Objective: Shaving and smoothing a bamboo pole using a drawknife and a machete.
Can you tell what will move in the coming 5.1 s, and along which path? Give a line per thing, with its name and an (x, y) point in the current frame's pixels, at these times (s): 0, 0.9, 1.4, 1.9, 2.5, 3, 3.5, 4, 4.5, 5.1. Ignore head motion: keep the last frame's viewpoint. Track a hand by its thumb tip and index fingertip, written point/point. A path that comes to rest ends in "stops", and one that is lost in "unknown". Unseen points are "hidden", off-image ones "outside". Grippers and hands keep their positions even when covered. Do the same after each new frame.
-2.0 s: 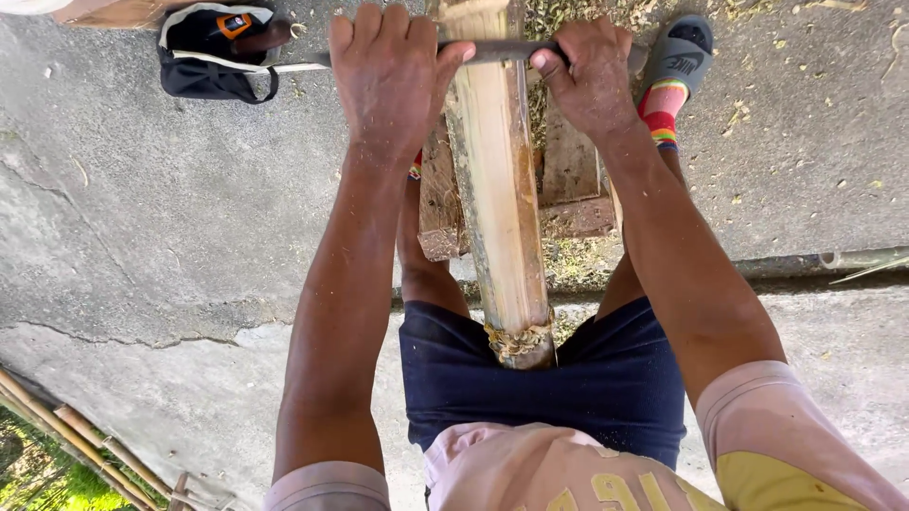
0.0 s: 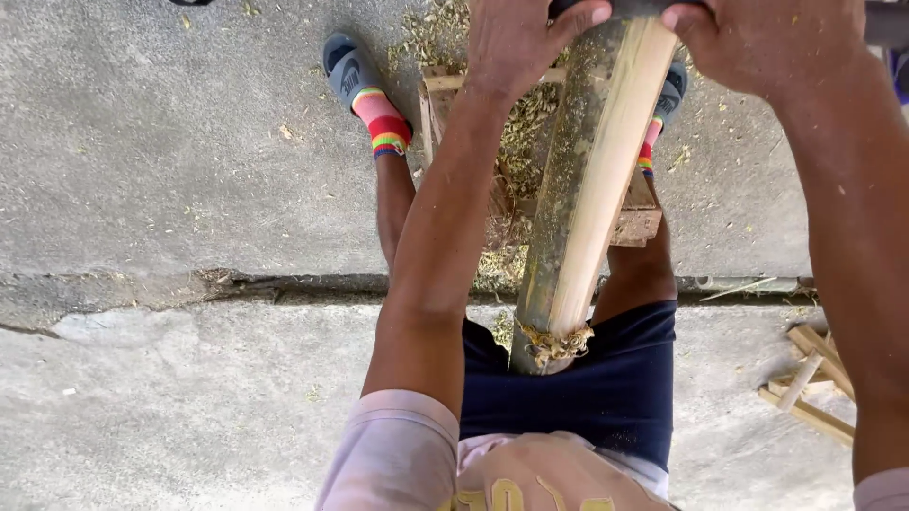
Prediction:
dark steel machete: hidden (584, 332) (629, 155) (661, 45) (576, 308) (618, 135) (643, 37) (571, 279) (571, 297) (571, 96)

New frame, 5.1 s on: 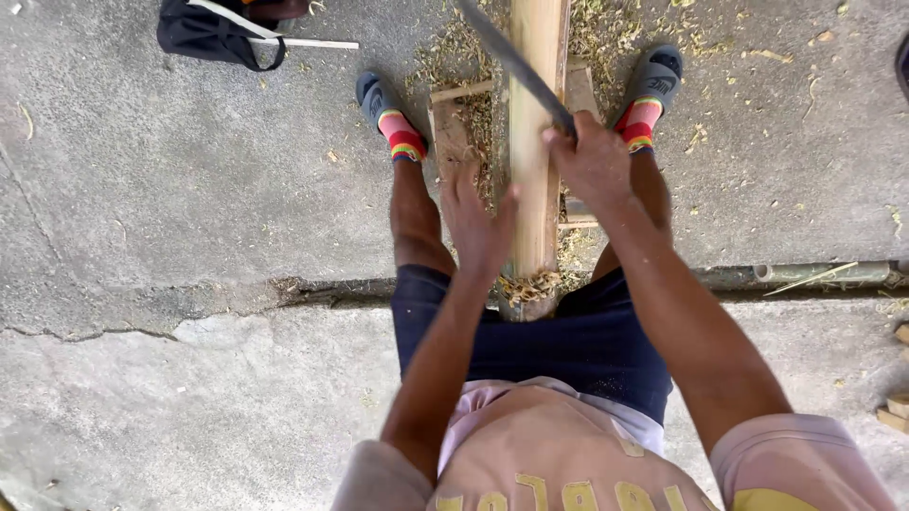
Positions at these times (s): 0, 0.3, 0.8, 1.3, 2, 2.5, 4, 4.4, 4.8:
dark steel machete: (523, 71) (542, 62) (574, 104) (572, 126) (551, 196) (541, 198) (545, 85) (556, 4) (544, 66)
left hand: (516, 189)/(474, 165) (525, 251)/(509, 243) (540, 279)/(513, 265) (559, 263)/(517, 255) (496, 207)/(492, 179) (488, 203)/(466, 196) (477, 90)/(458, 90) (479, 17)/outside (604, 239)/(580, 232)
right hand: (542, 134)/(572, 137) (520, 166)/(572, 131) (535, 200)/(581, 163) (550, 179)/(588, 145) (572, 210)/(576, 183) (591, 186)/(609, 190) (617, 71)/(639, 84) outside (669, 55)/(680, 59)

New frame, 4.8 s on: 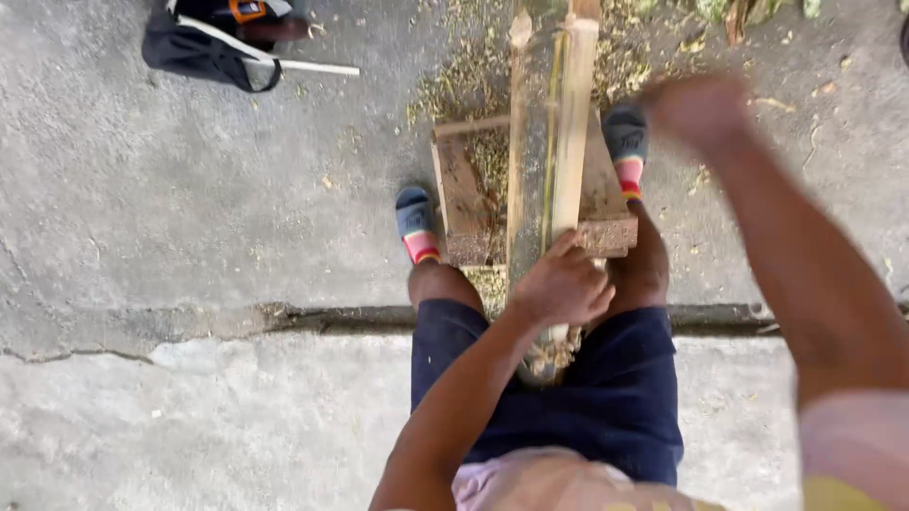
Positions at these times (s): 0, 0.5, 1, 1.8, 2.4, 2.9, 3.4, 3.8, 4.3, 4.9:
dark steel machete: (548, 97) (534, 155) (545, 163) (555, 25) (554, 22) (554, 37) (554, 51) (548, 147) (546, 242) (546, 227)
partly shaved bamboo pole: (548, 185) (547, 181) (535, 199) stops
left hand: (611, 283)/(584, 274) (607, 277)/(584, 276) (480, 171)/(461, 146) (509, 46)/(477, 27) (499, 16)/(473, 21) unknown
right hand: (679, 84)/(691, 87) (610, 164)/(629, 163) (608, 168)/(624, 163) (583, 49)/(614, 49) (582, 23)/(597, 26) unknown

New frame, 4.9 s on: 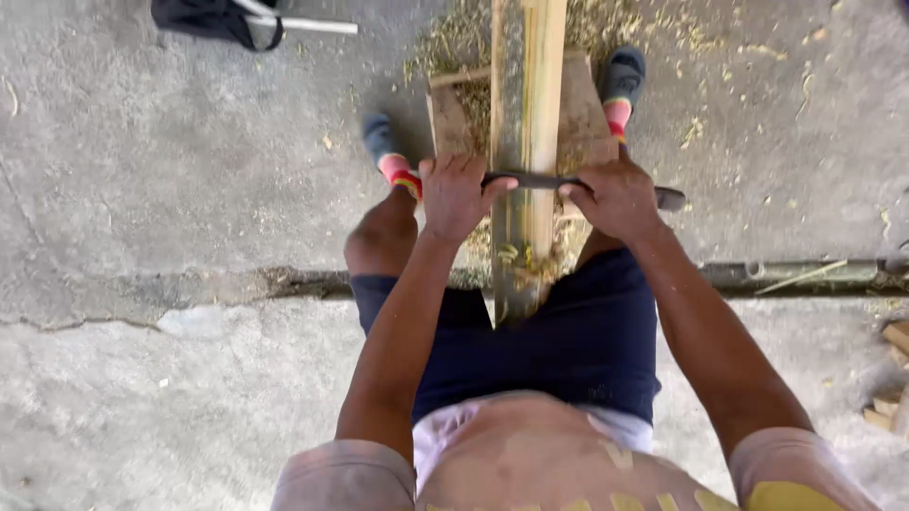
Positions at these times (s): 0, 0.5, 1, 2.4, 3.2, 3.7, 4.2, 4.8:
dark steel machete: (543, 180) (551, 126) (562, 61) hidden (539, 256) (542, 167) (547, 61) (540, 280)

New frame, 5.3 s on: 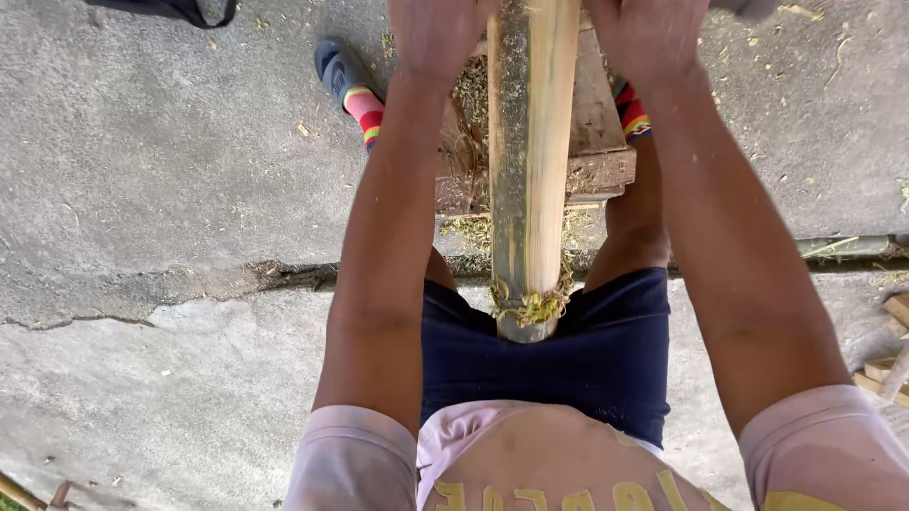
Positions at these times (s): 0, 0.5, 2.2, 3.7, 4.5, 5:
dark steel machete: (559, 160) (564, 24) (570, 28) (579, 86) (576, 48) (574, 22)

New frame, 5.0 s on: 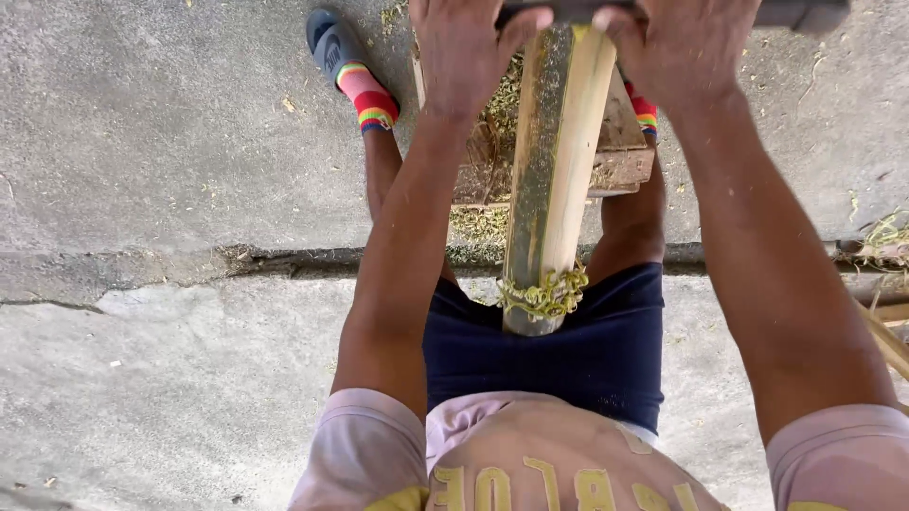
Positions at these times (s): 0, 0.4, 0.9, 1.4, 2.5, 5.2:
dark steel machete: (589, 10) (564, 247) outside (576, 73) outside outside
left hand: (545, 36)/(505, 17) (526, 246)/(487, 245) unknown
right hand: (606, 42)/(645, 34) (564, 241)/(594, 254) outside (590, 79)/(623, 94) outside/(627, 15) outside/(640, 11)

